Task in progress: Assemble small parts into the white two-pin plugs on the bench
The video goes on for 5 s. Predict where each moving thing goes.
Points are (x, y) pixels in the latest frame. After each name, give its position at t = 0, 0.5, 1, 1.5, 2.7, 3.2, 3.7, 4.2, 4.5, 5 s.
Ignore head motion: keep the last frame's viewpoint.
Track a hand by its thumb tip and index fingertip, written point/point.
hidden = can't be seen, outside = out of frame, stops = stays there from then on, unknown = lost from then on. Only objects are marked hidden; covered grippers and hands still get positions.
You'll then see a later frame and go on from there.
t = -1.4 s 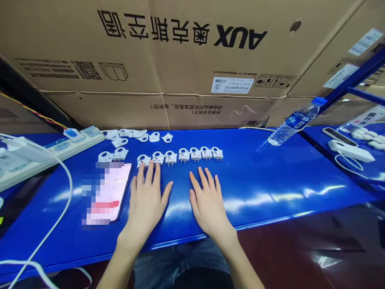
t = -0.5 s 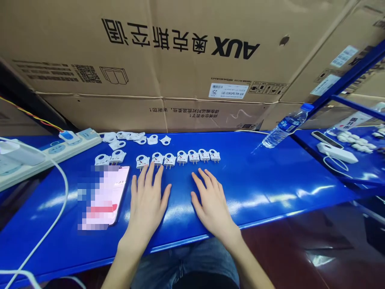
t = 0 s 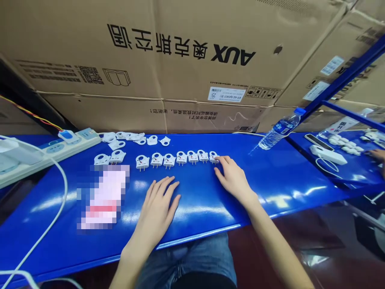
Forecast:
white two-pin plug: (214, 157) (214, 159) (215, 160) (184, 164) (184, 165) (192, 152) (213, 151) stops
white two-pin plug: (203, 156) (203, 156) (203, 156) (203, 156) (203, 156) (203, 156) (203, 156) (203, 156) (203, 154) (189, 163)
left hand: (178, 195)/(180, 183) (178, 195)/(180, 184) (180, 193)/(182, 185) (180, 166)/(180, 168) (181, 166)/(179, 170) (181, 171)/(180, 175) (180, 176)/(180, 180) (181, 176)/(180, 180) (181, 175)/(180, 179) (180, 168)/(180, 169)
right hand: (217, 167)/(215, 159) (218, 167)/(216, 162) (216, 164)/(213, 155) (192, 172)/(180, 156) (188, 172)/(181, 164) (196, 162)/(191, 151) (217, 156)/(215, 154) (210, 159)/(207, 156) (208, 159)/(207, 158) (196, 166)/(193, 165)

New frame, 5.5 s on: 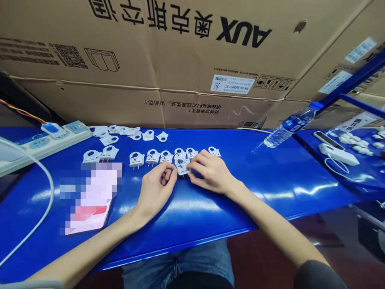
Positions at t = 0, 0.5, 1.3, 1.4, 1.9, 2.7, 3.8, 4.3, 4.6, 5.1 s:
white two-pin plug: (182, 166) (199, 149) stops
white two-pin plug: (191, 153) (191, 153) (191, 153) (192, 154) (182, 160) (190, 155) stops
white two-pin plug: (179, 153) (179, 153) (179, 153) (179, 153) (179, 153) (179, 153) (179, 155) (180, 160) stops
left hand: (178, 170)/(176, 175) (178, 174)/(178, 179) (178, 176)/(176, 180) (177, 175)/(176, 178) (177, 168)/(176, 168) (177, 170)/(177, 174) (176, 176)/(177, 175) (176, 173)/(176, 173) (174, 168)/(172, 164) (174, 166)/(173, 169)
right hand: (190, 171)/(187, 170) (204, 153)/(204, 152) (197, 160)/(196, 156) (196, 159)/(197, 157) (192, 165)/(188, 164) (195, 159)/(194, 157) (188, 167)/(178, 162) (187, 167)/(183, 161) (187, 165)/(184, 162) (187, 167)/(182, 165)

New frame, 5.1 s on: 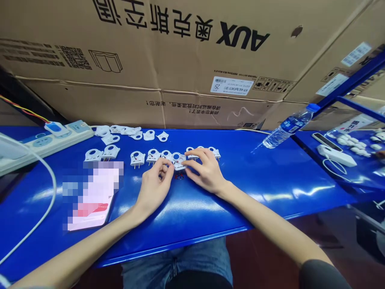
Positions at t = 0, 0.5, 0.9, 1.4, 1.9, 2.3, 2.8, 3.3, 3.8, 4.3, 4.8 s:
white two-pin plug: (178, 161) (181, 158) (179, 156) stops
white two-pin plug: (167, 155) (167, 155) (167, 155) (167, 155) (165, 159) (165, 158) (171, 165) (172, 165) (174, 158) (166, 158) (166, 155)
left hand: (174, 166)/(173, 168) (179, 173)/(178, 177) (181, 178)/(181, 182) (180, 177)/(180, 180) (163, 164)/(165, 156) (160, 160)/(161, 154) (167, 164)/(166, 166) (167, 165)/(168, 168) (179, 177)/(179, 178) (153, 161)/(152, 157) (153, 162)/(153, 160)
right hand: (186, 167)/(182, 164) (187, 163)/(184, 160) (183, 161)/(181, 158) (187, 158)/(183, 154) (186, 161)/(182, 158) (187, 161)/(181, 156) (181, 165)/(178, 161) (179, 169)/(178, 166) (184, 162)/(182, 159) (174, 160)/(174, 158) (174, 159)/(174, 156)

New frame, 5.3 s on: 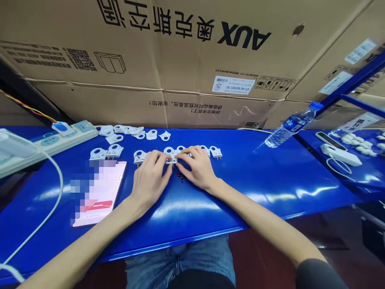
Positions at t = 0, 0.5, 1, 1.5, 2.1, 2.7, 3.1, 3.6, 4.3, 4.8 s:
white two-pin plug: (171, 159) (173, 158) (174, 161) (176, 156) (176, 153) (164, 150) (157, 155) stops
white two-pin plug: (139, 156) (139, 156) (139, 156) (139, 156) (139, 156) (140, 156) (140, 157) (141, 157) (143, 149) (175, 157)
left hand: (170, 163)/(170, 160) (168, 160)/(165, 156) (169, 160)/(169, 159) (171, 161)/(171, 161) (171, 163)/(172, 157) (161, 156)/(162, 153) (152, 158)/(153, 156) (133, 160)/(134, 155) (141, 153)/(138, 152) (170, 161)/(170, 157)
right hand: (177, 163)/(175, 157) (181, 160)/(178, 158) (180, 162)/(178, 161) (182, 159)/(180, 158) (182, 157)/(182, 155) (181, 158)/(180, 155) (183, 159)/(180, 156) (182, 159)/(179, 157) (183, 158)/(179, 156) (179, 161)/(175, 156)

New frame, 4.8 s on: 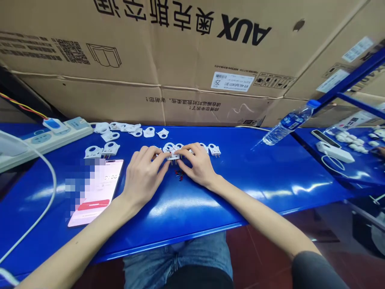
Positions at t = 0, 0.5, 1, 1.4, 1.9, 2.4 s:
white two-pin plug: (174, 154) (173, 155) (176, 154) (174, 149) (171, 152) (143, 145)
left hand: (168, 159)/(169, 154) (165, 157)/(165, 152) (170, 160)/(171, 159) (169, 160)/(170, 157) (169, 160)/(169, 156) (144, 150)/(140, 148)

